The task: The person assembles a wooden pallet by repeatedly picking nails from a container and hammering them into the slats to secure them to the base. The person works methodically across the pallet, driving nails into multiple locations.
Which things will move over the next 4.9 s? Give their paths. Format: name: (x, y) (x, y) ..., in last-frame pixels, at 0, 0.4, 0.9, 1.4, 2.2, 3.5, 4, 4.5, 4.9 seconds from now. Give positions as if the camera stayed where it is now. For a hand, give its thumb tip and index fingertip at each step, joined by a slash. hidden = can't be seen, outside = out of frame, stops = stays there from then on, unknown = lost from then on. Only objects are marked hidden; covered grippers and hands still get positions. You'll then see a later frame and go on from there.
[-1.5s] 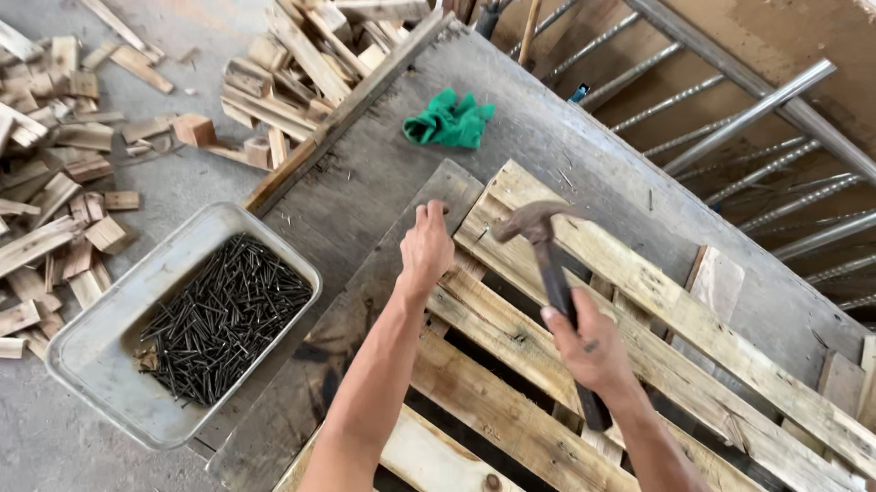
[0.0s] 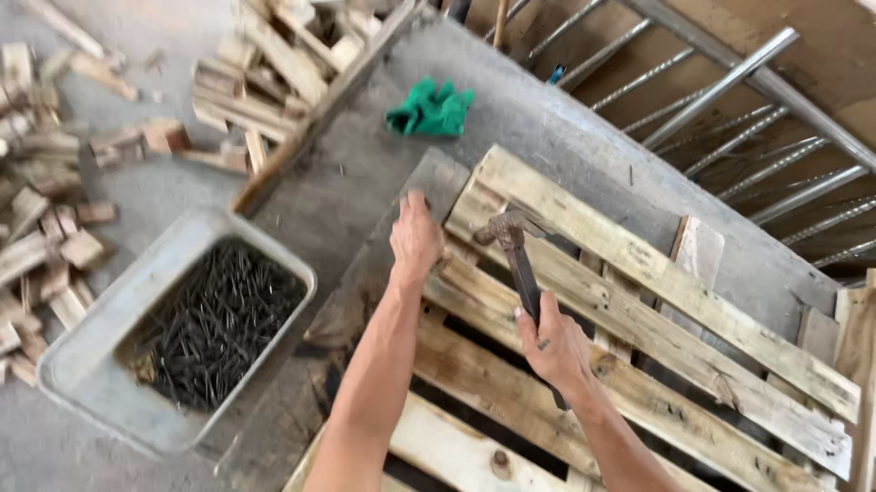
rusty claw hammer: (524, 280) (534, 304) (522, 306) (516, 307) (513, 315) (513, 297) (553, 317) (544, 306) (512, 303)
dark metal nail: hidden (411, 211) (422, 245) (434, 258) (430, 264) (443, 257) stops
left hand: (426, 214)/(422, 195) (406, 214)/(403, 204) (427, 248)/(418, 236) (434, 250)/(433, 245) (436, 256)/(433, 253) (445, 261)/(444, 254) (436, 250)/(434, 247) stops
right hand: (517, 312)/(534, 312) (521, 333)/(539, 338) (510, 336)/(527, 344) (505, 341)/(524, 347) (501, 346)/(517, 351) (515, 322)/(523, 327) (543, 343)/(541, 352) (535, 344)/(535, 347) (515, 337)/(521, 342)

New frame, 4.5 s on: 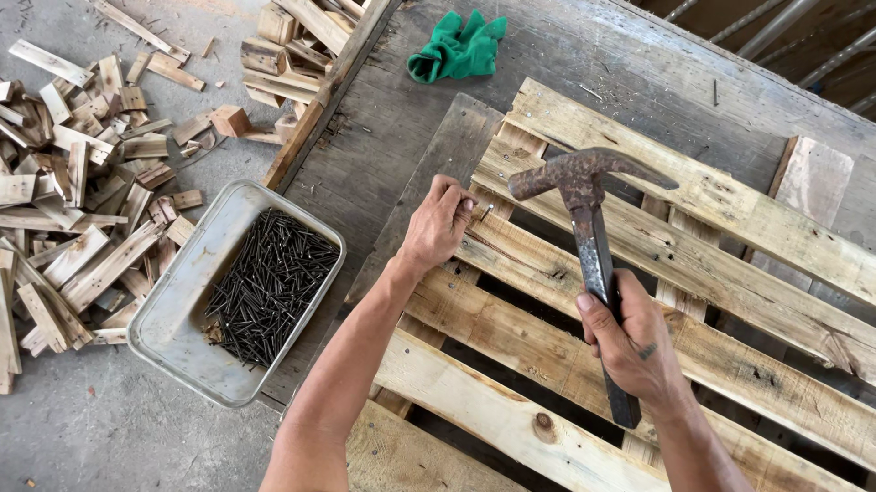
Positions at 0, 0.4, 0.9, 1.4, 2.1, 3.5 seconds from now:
rusty claw hammer: (594, 254) (558, 252) (574, 250) (554, 255) (643, 238) (572, 287)
left hand: (470, 202)/(469, 201) (470, 197)/(468, 202) (471, 199)/(471, 204) (471, 199)/(476, 204) (473, 192)/(475, 201) (461, 173)/(448, 158)
right hand: (582, 297)/(585, 300) (561, 290)/(570, 295) (573, 287)/(584, 293) (578, 282)/(588, 290) (635, 275)/(638, 285) (564, 316)/(575, 326)

